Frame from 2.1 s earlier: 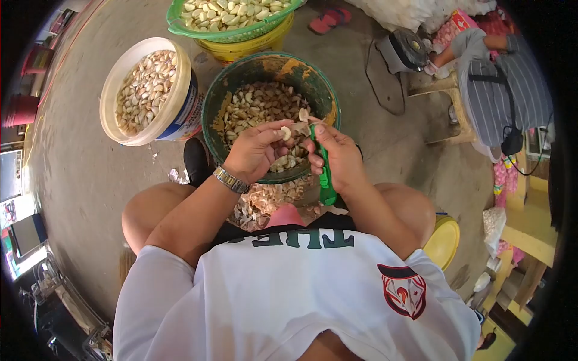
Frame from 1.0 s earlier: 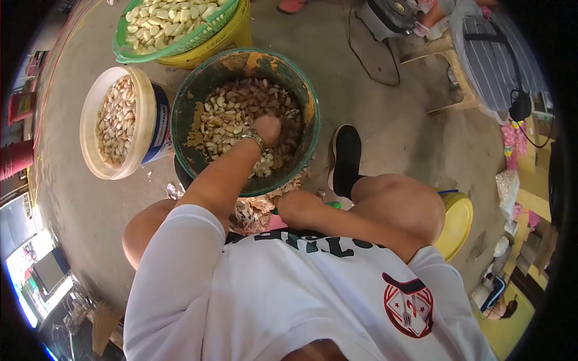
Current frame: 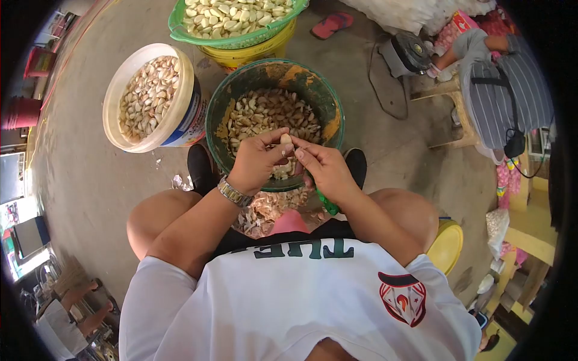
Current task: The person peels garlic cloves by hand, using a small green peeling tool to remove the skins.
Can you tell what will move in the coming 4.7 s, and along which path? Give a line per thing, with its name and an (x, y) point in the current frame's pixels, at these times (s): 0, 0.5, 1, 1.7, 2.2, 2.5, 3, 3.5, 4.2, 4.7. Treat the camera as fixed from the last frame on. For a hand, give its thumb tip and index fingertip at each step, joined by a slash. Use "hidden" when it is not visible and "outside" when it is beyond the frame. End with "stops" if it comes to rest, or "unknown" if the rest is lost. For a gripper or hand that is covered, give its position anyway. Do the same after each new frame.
green utility knife: (319, 191) (325, 184) (324, 179) (333, 187) (326, 181) (335, 174) (327, 179) hidden hidden hidden
garlic clove: (286, 140) (295, 139) (295, 136) (295, 139) (299, 141) (299, 137) (297, 136) (298, 141) (253, 64) hidden
left hand: (289, 146)/(289, 133) (296, 143)/(300, 130) (290, 136)/(296, 126) (290, 137)/(293, 134) (297, 141)/(299, 128) (294, 141)/(299, 127) (298, 142)/(296, 130) (302, 147)/(298, 137) (255, 68)/(250, 62) (286, 152)/(287, 148)
right hand: (299, 153)/(289, 140) (313, 144)/(301, 140) (318, 141)/(306, 133) (309, 148)/(302, 139) (324, 139)/(308, 137) (341, 129)/(322, 126) (319, 144)/(306, 134) (308, 151)/(302, 142) (291, 216)/(278, 203) (298, 217)/(294, 213)

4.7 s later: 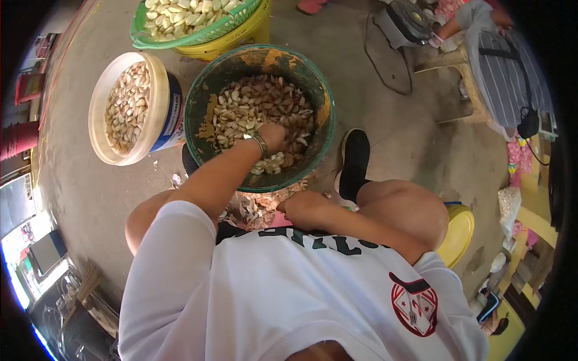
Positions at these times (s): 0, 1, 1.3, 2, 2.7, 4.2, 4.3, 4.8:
green utility knife: hidden (311, 202) (309, 199) (305, 193) (310, 179) hidden hidden (304, 192)
garlic clove: hidden (263, 145) (266, 142) (267, 134) (262, 133) hidden hidden hidden
garlic clove: hidden hidden hidden hidden hidden hidden (303, 116) (270, 143)
left hand: (276, 144)/(278, 138) (269, 154)/(261, 142) (271, 150)/(265, 140) (260, 138)/(265, 128) (260, 138)/(270, 132) (283, 127)/(278, 120) (296, 123)/(290, 120) (272, 159)/(268, 144)
right hand: (290, 216)/(287, 211) (279, 165)/(269, 144) (278, 158)/(273, 139) (284, 151)/(278, 132) (303, 133)/(294, 145) (291, 223)/(284, 213) (291, 215)/(281, 202) (286, 153)/(271, 145)

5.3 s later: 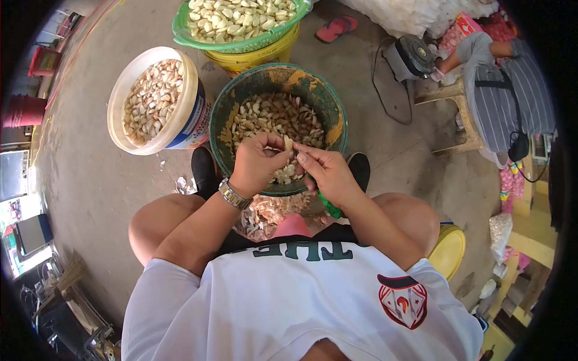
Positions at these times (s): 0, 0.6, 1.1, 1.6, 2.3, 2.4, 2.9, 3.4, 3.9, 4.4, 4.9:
green utility knife: (322, 195) (323, 191) (321, 191) (325, 184) (331, 174) (331, 175) (327, 186) hidden hidden hidden (326, 208)
garlic clove: (288, 143) (288, 142) (289, 142) (292, 144) (288, 142) (284, 139) (293, 147) (277, 112) hidden hidden hidden
garlic clove: hidden hidden hidden hidden hidden hidden hidden hidden hidden (282, 130) (286, 152)
left hand: (289, 153)/(284, 147) (289, 146)/(292, 144) (284, 137)/(286, 138) (286, 140)/(290, 141) (282, 139)/(289, 131) (278, 135)/(285, 127) (285, 143)/(294, 134) (269, 103)/(275, 97) (272, 132)/(279, 128) (279, 127)/(283, 127) (278, 148)/(282, 147)
right hand: (301, 157)/(292, 152) (307, 150)/(297, 147) (303, 153)/(295, 140) (303, 153)/(301, 142) (333, 133)/(320, 139) (336, 132)/(322, 140) (316, 151)/(301, 140) (280, 220)/(281, 211) (293, 222)/(297, 221) (283, 212)/(275, 202) (301, 168)/(295, 150)

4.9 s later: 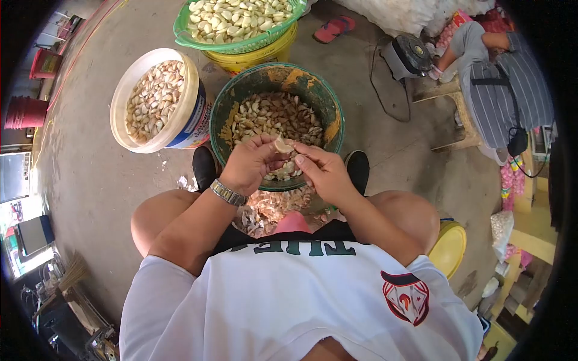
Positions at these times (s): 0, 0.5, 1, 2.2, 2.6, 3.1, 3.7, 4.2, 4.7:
green utility knife: (323, 200) (323, 203) (313, 188) (318, 202) (317, 190) (318, 183) (319, 184) (320, 194) (333, 190)
left hand: (275, 143)/(279, 142) (275, 145)/(277, 141) (283, 149)/(283, 144) (288, 150)/(288, 147) (288, 149)/(292, 142) (285, 144)/(288, 140) (283, 143)/(286, 139) (271, 144)/(281, 136) (229, 70)/(230, 62)
right hand: (298, 161)/(292, 144) (294, 164)/(292, 154) (298, 156)/(290, 150) (295, 160)/(296, 148) (300, 153)/(292, 148) (306, 146)/(297, 141) (309, 142)/(304, 156) (318, 144)/(306, 156) (296, 151)/(296, 161)

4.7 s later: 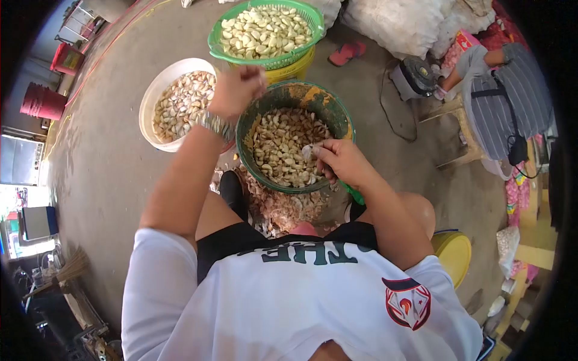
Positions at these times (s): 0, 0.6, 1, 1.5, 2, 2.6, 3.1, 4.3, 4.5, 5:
green utility knife: (346, 185) (335, 133) (333, 139) (331, 148) (330, 148) (329, 149) (329, 150) (331, 148) (332, 148) hidden
left hand: (263, 79)/(264, 74) (286, 147)/(285, 147) (300, 119)/(300, 116) (305, 118)/(303, 114) (306, 119)/(306, 114) (298, 114)/(302, 110) (299, 114)/(304, 111) (301, 116)/(304, 112) stops
right hand: (315, 150)/(314, 160) (328, 132)/(330, 125) (317, 127)/(310, 119) (316, 122)/(307, 117) (318, 117)/(309, 116) (317, 118)/(310, 113) (314, 121)/(308, 114) (317, 118)/(310, 110) stops

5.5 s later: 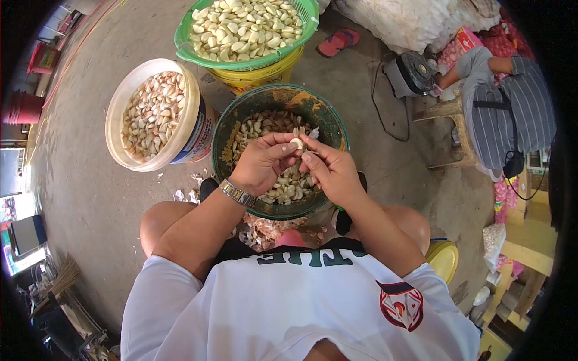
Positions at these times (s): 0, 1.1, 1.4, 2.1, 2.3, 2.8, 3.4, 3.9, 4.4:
green utility knife: hidden (326, 177) (335, 180) (351, 177) (349, 180) (339, 179) (338, 179) (341, 178) (324, 188)
left hand: (290, 144)/(296, 137) (293, 143)/(297, 138) (292, 146)/(300, 142) (286, 102)/(281, 101) (276, 153)/(274, 151) (272, 162)/(275, 158) (278, 164)/(276, 162) (291, 148)/(288, 144) (288, 153)/(290, 145)
right hand: (306, 157)/(301, 140) (309, 160)/(304, 134) (322, 144)/(317, 130) (354, 140)/(337, 139) (347, 143)/(333, 143) (334, 144)/(322, 145) (331, 146)/(318, 145) (333, 145)/(323, 141) (310, 159)/(298, 150)

